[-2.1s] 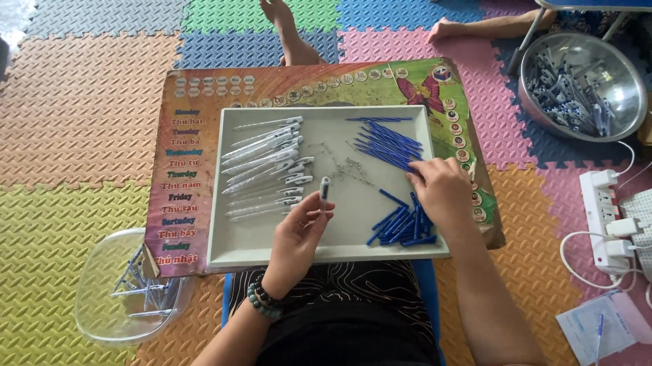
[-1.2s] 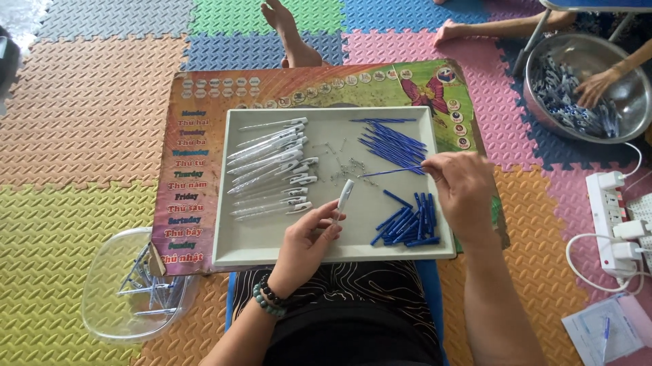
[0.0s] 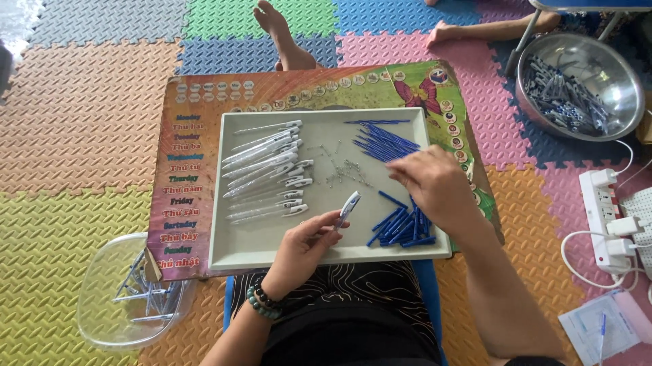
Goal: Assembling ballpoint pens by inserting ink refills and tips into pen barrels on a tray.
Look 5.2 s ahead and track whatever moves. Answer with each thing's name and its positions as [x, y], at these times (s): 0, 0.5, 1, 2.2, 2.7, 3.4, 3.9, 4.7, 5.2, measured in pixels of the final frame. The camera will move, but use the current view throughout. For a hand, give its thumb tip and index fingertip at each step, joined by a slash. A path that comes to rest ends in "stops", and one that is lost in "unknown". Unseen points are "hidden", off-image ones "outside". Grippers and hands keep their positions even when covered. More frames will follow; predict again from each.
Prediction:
short blue pen plunger: [393, 200] [378, 187] [374, 194] [380, 187] [379, 190] [373, 193] [368, 194] hidden hidden
left hand: [337, 233]/[342, 209] [335, 230]/[341, 206] [340, 235]/[348, 215] [341, 236]/[347, 213] [340, 235]/[347, 215] [339, 235]/[347, 215] [337, 235]/[346, 215] [201, 248]/[195, 225] [103, 295]/[67, 284]
right hand: [389, 174]/[391, 166] [378, 189]/[378, 187] [378, 190]/[374, 189] [380, 184]/[389, 176] [377, 191]/[380, 179] [383, 189]/[373, 183] [372, 196]/[363, 191] [407, 175]/[406, 170] [377, 181]/[382, 180]

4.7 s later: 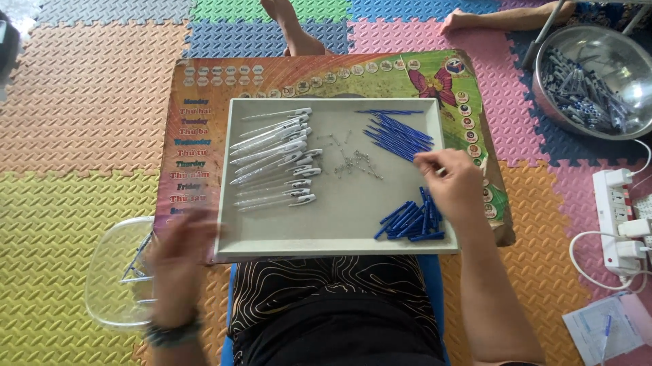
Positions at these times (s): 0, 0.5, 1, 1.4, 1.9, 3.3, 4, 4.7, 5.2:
clear pen barrel with white clip: [278, 203] [278, 203] [278, 203] [278, 203] [278, 203] [335, 210] [339, 210] [331, 200] [339, 196]
small metal spring: hidden hidden [387, 171] [377, 178] [382, 175] [358, 188] [354, 193] hidden hidden
left hand: [207, 236]/[201, 214] [114, 281]/[80, 269] [122, 223]/[97, 211] [193, 261]/[195, 268] [253, 211]/[257, 203] [324, 225]/[331, 213] [326, 226]/[335, 214] [328, 222]/[335, 205] [331, 223]/[337, 206]
right hand: [418, 164]/[416, 159] [386, 171]/[391, 169] [389, 173]/[388, 172] [381, 185]/[382, 178] [388, 184]/[397, 185] [361, 185]/[365, 179] [356, 189]/[360, 184] [416, 159]/[417, 158] [404, 167]/[407, 165]

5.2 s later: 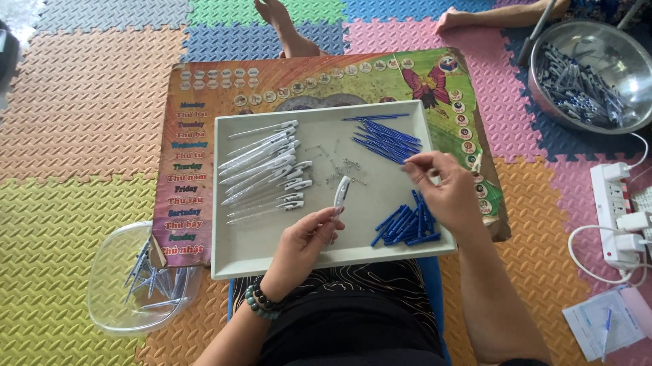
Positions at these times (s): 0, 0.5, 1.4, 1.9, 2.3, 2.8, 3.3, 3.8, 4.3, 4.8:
clear pen barrel with white clip: [339, 198] [335, 203] [356, 217] [320, 201] [318, 201] [316, 202] [326, 204] [339, 211] stops
thin blue ink refill: [385, 156] [393, 172] [376, 198] hidden hidden hidden hidden hidden hidden hidden
short blue pen plunger: hidden hidden hidden hidden hidden hidden [397, 188] [366, 180] [361, 183] [358, 187]
pile of short blue pen plungers: [407, 223] [407, 223] [407, 223] [396, 224] [372, 195] [364, 193] stops
left hand: [331, 225]/[337, 207] [324, 225]/[332, 208] [337, 235]/[348, 223] [314, 224]/[319, 208] [313, 225]/[318, 208] [315, 225]/[316, 208] [321, 229]/[323, 212] [326, 233]/[334, 219] [325, 233]/[333, 219] [321, 230]/[331, 216]
right hand: [404, 169]/[408, 168] [431, 169]/[430, 168] [390, 183]/[384, 185] [400, 246]/[382, 226] [371, 208]/[356, 200] [421, 204]/[433, 195] [398, 188]/[395, 181] [376, 171]/[379, 163] [370, 175]/[373, 167] [364, 185]/[363, 180]

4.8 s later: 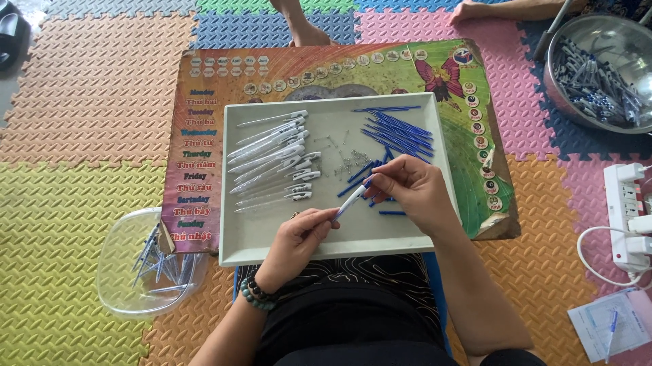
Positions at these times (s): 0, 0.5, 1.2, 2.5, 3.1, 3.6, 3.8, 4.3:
clear pen barrel with white clip: [275, 202] [275, 202] [275, 202] [275, 202] [339, 201] [350, 202] [353, 201] [340, 187]
left hand: [330, 223]/[340, 210] [329, 223]/[339, 211] [328, 224]/[339, 212] [265, 210]/[275, 201] [329, 216]/[331, 202] [341, 220]/[344, 208] [341, 218]/[345, 206] [331, 213]/[333, 190]
right hand: [375, 179]/[374, 174] [371, 185]/[368, 184] [370, 187]/[366, 188] [351, 160]/[355, 156] [367, 176]/[370, 163] [363, 197]/[367, 186] [369, 192]/[366, 186] [433, 171]/[431, 156]

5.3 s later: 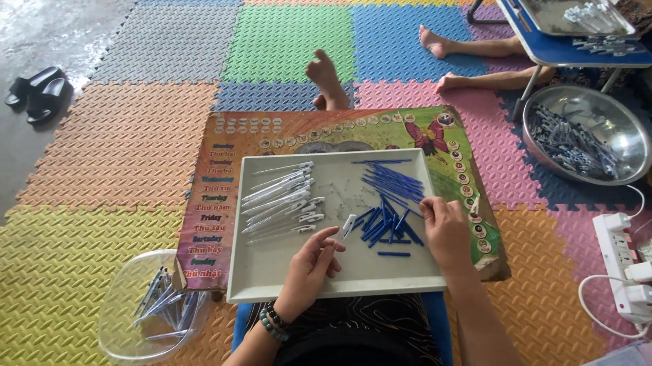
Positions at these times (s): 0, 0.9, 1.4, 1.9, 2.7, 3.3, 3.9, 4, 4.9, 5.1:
clear pen barrel with white clip: [345, 231] [340, 233] [342, 234] [347, 237] [351, 241] [353, 241] [350, 238] [349, 235] [336, 233] [339, 233]
thin blue ink refill: [400, 203] [393, 202] [397, 209] [386, 221] [370, 222] hidden hidden hidden hidden hidden
left hand: [333, 250]/[338, 230] [335, 254]/[338, 232] [333, 252]/[339, 234] [335, 254]/[343, 241] [338, 258]/[344, 243] [340, 258]/[346, 242] [337, 257]/[343, 240] [336, 255]/[342, 236] [331, 252]/[335, 228] [330, 252]/[339, 230]
right hand: [423, 208]/[426, 203] [415, 215]/[416, 208] [424, 214]/[421, 205] [416, 220]/[411, 212] [389, 215]/[381, 208] [387, 217]/[388, 201] [363, 228]/[358, 224] [365, 226]/[357, 218] [397, 211]/[399, 192] [400, 206]/[398, 194]

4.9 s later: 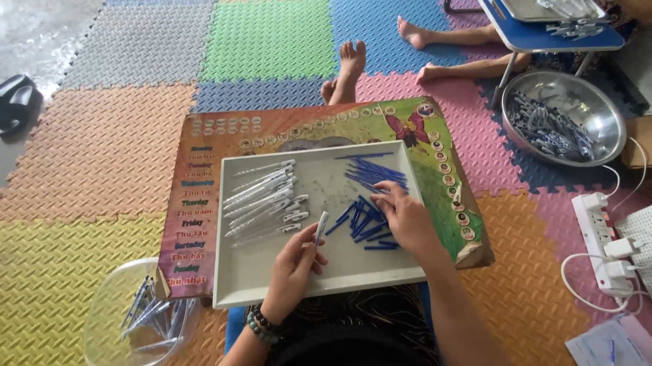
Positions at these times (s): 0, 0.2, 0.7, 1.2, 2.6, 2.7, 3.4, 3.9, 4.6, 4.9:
clear pen barrel with white clip: [320, 230] [323, 230] [333, 237] [332, 239] [334, 227] stops
short blue pen plunger: [381, 191] [383, 192] [346, 220] [345, 219] [364, 193] [362, 196] [354, 202] [352, 203] [353, 209] [350, 209]
left hand: [316, 250]/[319, 226] [315, 249]/[323, 227] [324, 254]/[330, 238] [326, 255]/[330, 240] [327, 247]/[335, 228] [327, 248]/[336, 228] [328, 249]/[338, 229] [326, 251]/[336, 232] [327, 253]/[335, 234] [321, 246]/[331, 228]
right hand: [380, 204]/[380, 185] [381, 199]/[379, 188] [344, 228]/[336, 216] [353, 223]/[351, 214] [362, 192]/[360, 193] [358, 196]/[356, 196] [353, 205]/[345, 189] [357, 208]/[350, 187] [355, 211]/[356, 200] [359, 205]/[351, 201]

